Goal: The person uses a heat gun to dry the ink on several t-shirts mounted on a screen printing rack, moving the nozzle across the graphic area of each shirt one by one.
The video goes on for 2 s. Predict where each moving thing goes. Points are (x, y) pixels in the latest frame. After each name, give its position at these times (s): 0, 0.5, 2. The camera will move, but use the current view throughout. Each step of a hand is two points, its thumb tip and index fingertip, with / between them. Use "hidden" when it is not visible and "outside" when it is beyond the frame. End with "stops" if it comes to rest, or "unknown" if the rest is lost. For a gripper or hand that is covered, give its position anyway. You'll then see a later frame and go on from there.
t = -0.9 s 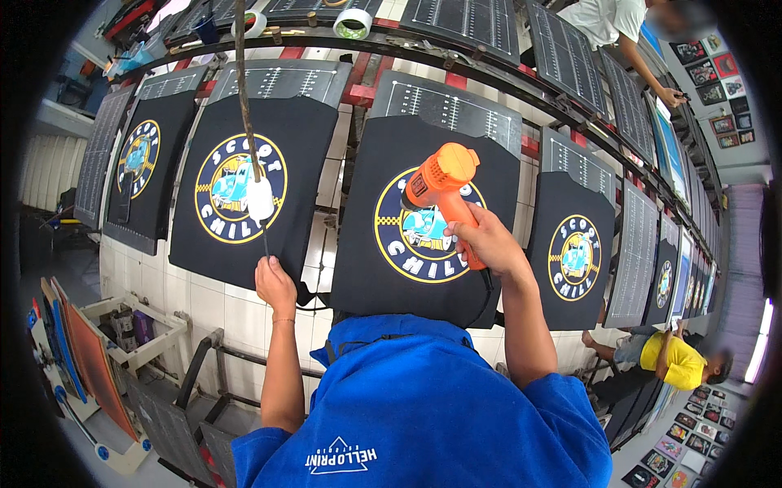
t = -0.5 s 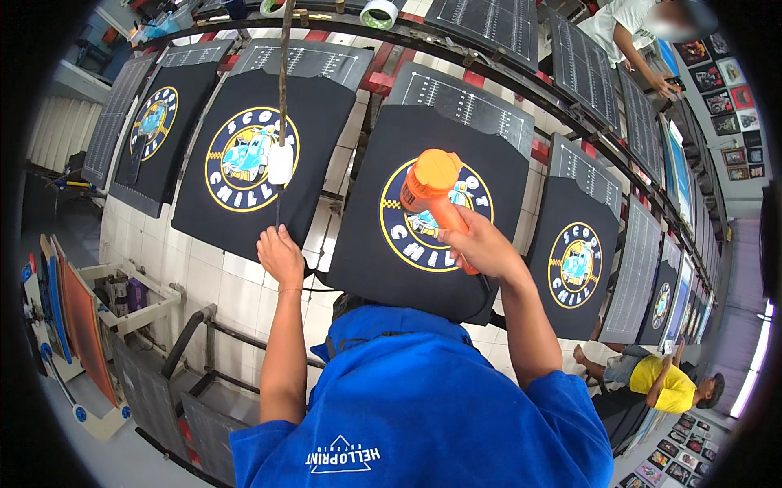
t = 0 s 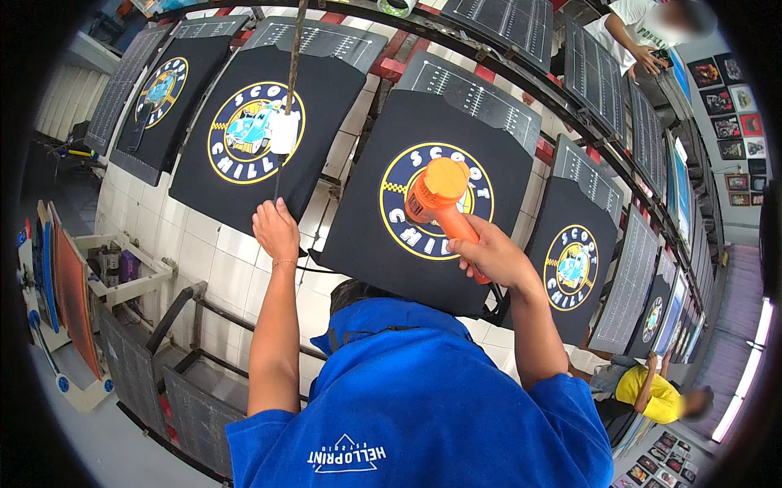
orange heat gun: (444, 198) (459, 211) (511, 214)
right hand: (450, 242)/(447, 228) (465, 257)/(461, 238) (508, 251)/(506, 241)

